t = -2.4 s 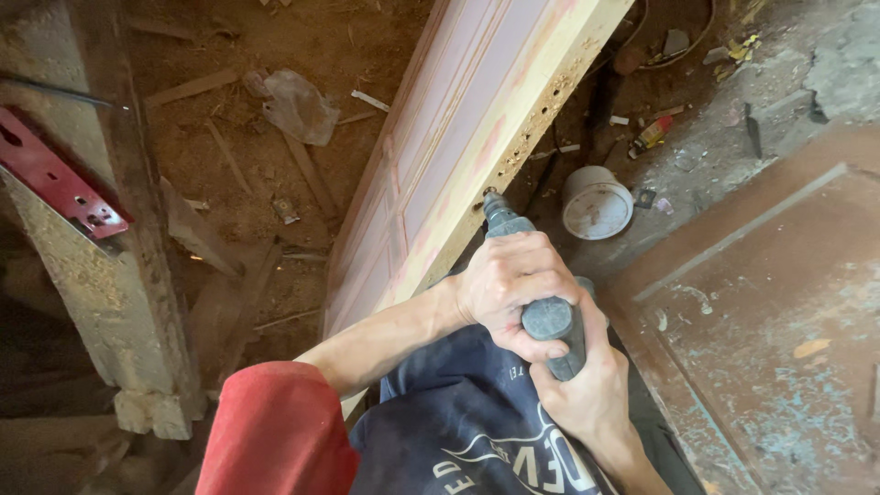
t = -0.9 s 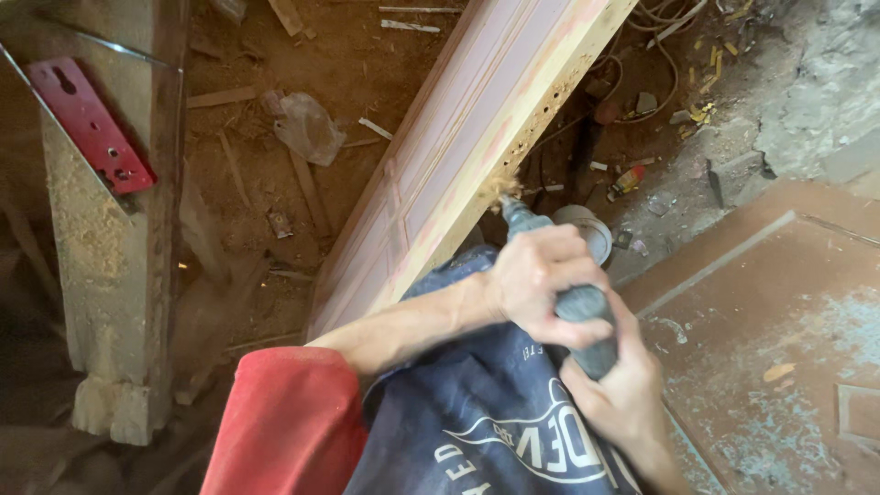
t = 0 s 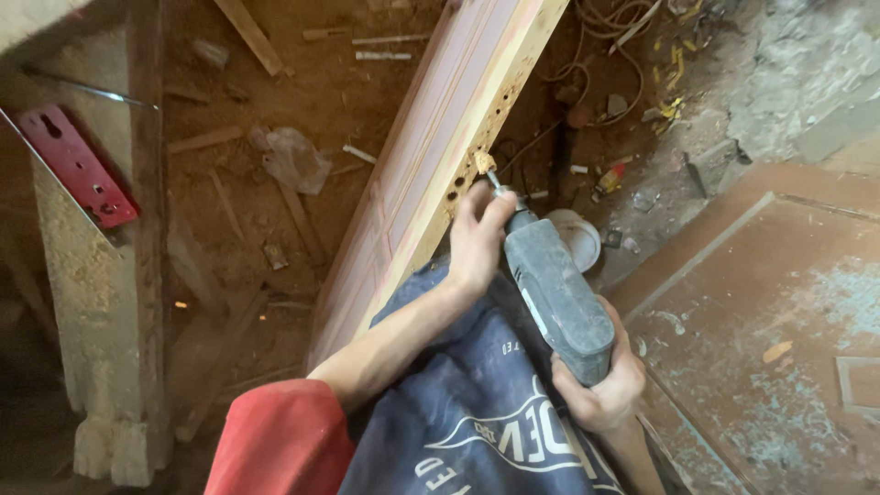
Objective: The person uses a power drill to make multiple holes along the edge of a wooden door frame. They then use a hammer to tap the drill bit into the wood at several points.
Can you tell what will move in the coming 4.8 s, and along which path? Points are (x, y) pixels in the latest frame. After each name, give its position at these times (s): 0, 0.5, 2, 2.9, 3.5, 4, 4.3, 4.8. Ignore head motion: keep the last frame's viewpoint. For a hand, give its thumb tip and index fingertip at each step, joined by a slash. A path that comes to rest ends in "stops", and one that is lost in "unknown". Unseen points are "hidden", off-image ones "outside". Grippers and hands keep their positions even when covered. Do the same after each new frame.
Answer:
gray power drill: (553, 286) (549, 287) (538, 263) (523, 231) (518, 230) (515, 230) (518, 232) (534, 235)
left hand: (506, 193)/(492, 180) (527, 166)/(533, 186) (578, 309)/(563, 264) (554, 269)/(542, 228) (548, 267)/(542, 225) (543, 268)/(538, 224) (545, 273)/(538, 228) (568, 271)/(550, 239)
right hand: (561, 357)/(599, 301) (548, 355)/(593, 301) (562, 331)/(582, 270) (535, 301)/(561, 240) (529, 301)/(558, 238) (529, 305)/(557, 237) (534, 308)/(558, 236) (546, 311)/(568, 259)

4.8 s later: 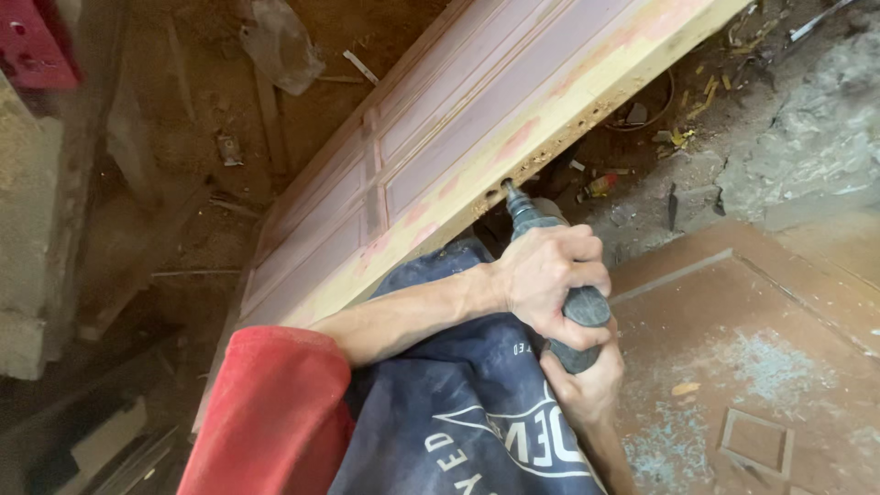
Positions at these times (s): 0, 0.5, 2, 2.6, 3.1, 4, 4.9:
gray power drill: (561, 275) (610, 339) (611, 333) (584, 281) (597, 278) (599, 272) (596, 289)
left hand: (597, 333)/(587, 294) (627, 368)/(636, 331) (447, 198)/(433, 180) (617, 373)/(586, 345) (659, 341)/(659, 303) (657, 331)/(652, 299) (514, 183)/(550, 197)
right hand: (546, 348)/(579, 301) (594, 396)/(639, 341) (601, 402)/(649, 344) (577, 365)/(637, 308) (584, 358)/(610, 322) (590, 355)/(628, 298) (603, 370)/(619, 319)

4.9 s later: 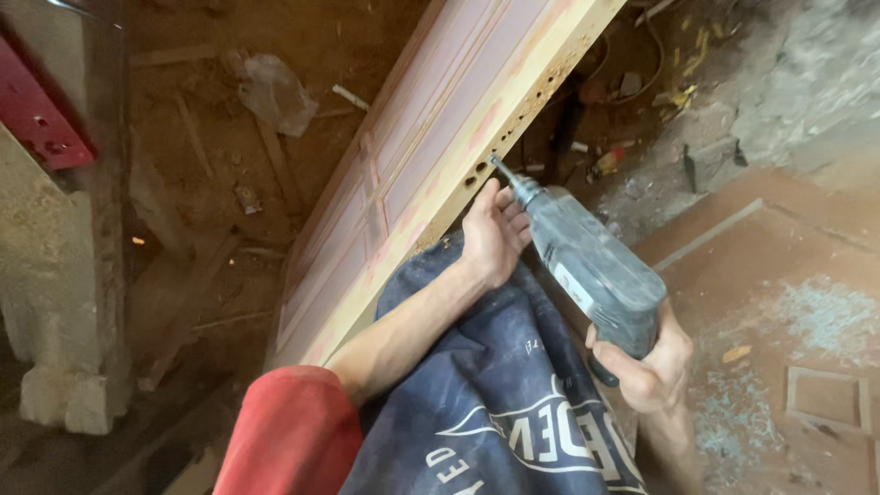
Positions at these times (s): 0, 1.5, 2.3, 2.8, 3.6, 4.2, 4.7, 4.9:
gray power drill: (588, 264) (644, 351) (642, 346) (631, 326) (599, 265) (590, 250) (592, 226) (591, 223)
left hand: (493, 176)/(530, 184) (788, 329)/(740, 336) (769, 323)/(729, 337) (701, 232)/(660, 271) (648, 312)/(628, 269) (651, 294)/(631, 251) (654, 253)/(641, 220) (652, 250)/(638, 217)
right hand: (606, 342)/(615, 289) (584, 343)/(650, 344) (583, 349)/(655, 350) (596, 365)/(669, 343) (608, 328)/(637, 279) (606, 320)/(627, 287) (610, 297)/(637, 243) (611, 297)/(639, 244)

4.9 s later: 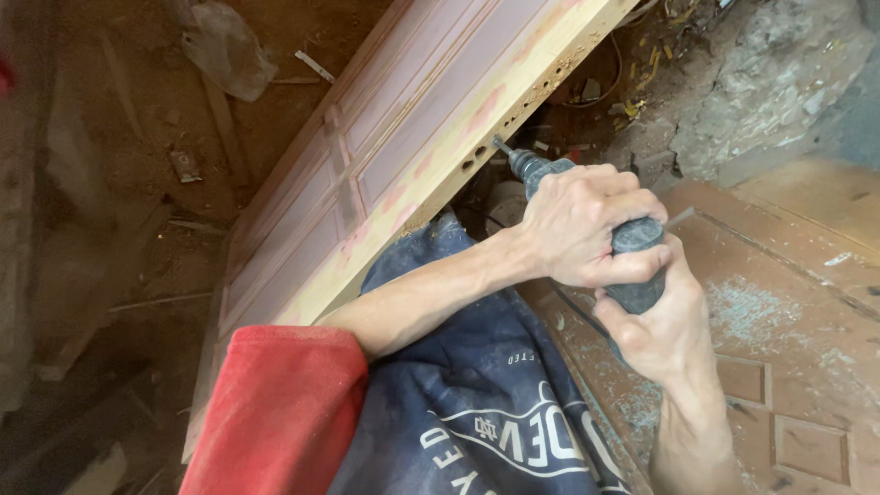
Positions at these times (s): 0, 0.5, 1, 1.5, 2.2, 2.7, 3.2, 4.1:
gray power drill: (597, 224) (585, 218) (585, 220) (599, 240) (610, 333) (630, 357) (633, 376) (654, 371)
left hand: (660, 256)/(646, 223) (650, 262)/(642, 226) (642, 262)/(641, 228) (617, 251)/(590, 207) (714, 313)/(677, 311) (753, 361)/(717, 340) (770, 380)/(727, 358) (813, 328)/(783, 323)
right hand: (603, 295)/(632, 248) (591, 295)/(624, 247) (590, 296)/(624, 251) (593, 309)/(622, 264) (548, 323)/(619, 328) (558, 363)/(639, 324) (557, 375)/(634, 333) (571, 357)/(663, 366)

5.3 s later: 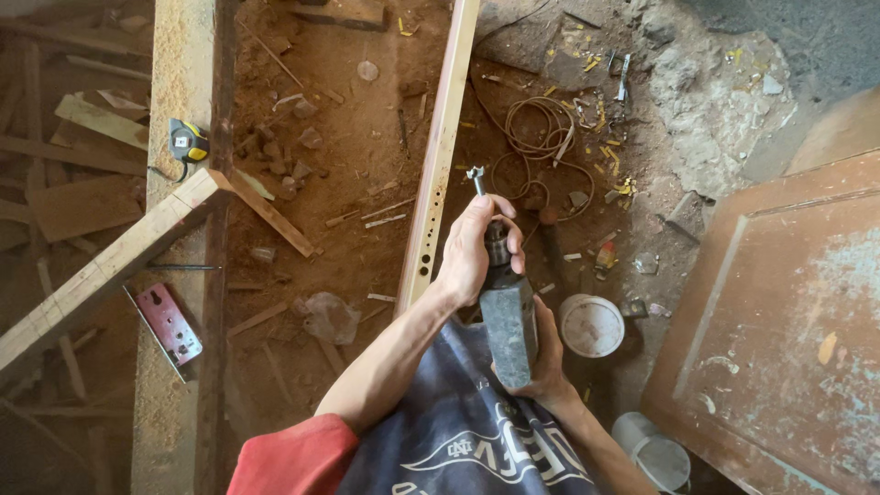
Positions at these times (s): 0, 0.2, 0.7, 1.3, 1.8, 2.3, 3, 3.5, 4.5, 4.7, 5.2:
gray power drill: (506, 309) (506, 309) (502, 312) (498, 306) (502, 305) (502, 299) (493, 284) (483, 281) (452, 260) (444, 254) (442, 241)
left hand: (481, 196)/(509, 215) (481, 196)/(503, 217) (477, 199)/(498, 222) (476, 199)/(496, 215) (524, 230)/(516, 259) (518, 226)/(505, 246) (478, 203)/(477, 237) (448, 208)/(458, 235) (462, 267)/(445, 254) (459, 250)/(444, 241) (446, 230)/(442, 225)
right hand: (494, 351)/(536, 296) (492, 349)/(534, 298) (491, 347)/(533, 301) (488, 353)/(533, 298) (496, 347)/(535, 297) (496, 347)/(537, 291) (508, 355)/(525, 276) (507, 332)/(508, 273) (503, 293)/(498, 257) (490, 284)/(484, 248) (475, 277)/(482, 241)

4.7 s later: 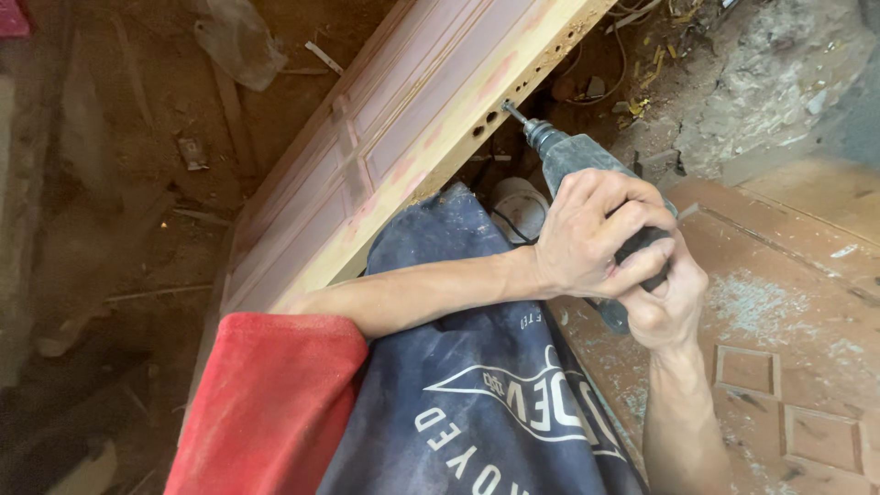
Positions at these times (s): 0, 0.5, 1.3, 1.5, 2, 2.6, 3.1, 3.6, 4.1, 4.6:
gray power drill: (602, 201) (604, 176) (600, 172) stops
left hand: (667, 247)/(662, 223) (666, 201)/(648, 175) (663, 196)/(645, 169) (657, 198)/(642, 170) (665, 188)/(645, 160) (655, 191)/(638, 161) (651, 196)/(635, 166) (649, 197)/(635, 164) (645, 203)/(634, 171) (650, 205)/(635, 174)
right hand: (619, 270)/(637, 220) (611, 252)/(640, 209) (606, 254)/(634, 206) (606, 254)/(635, 200) (611, 243)/(636, 183) (609, 240)/(639, 175) (607, 241)/(635, 192) (606, 236)/(633, 190) (600, 239)/(627, 197) (599, 243)/(625, 196)

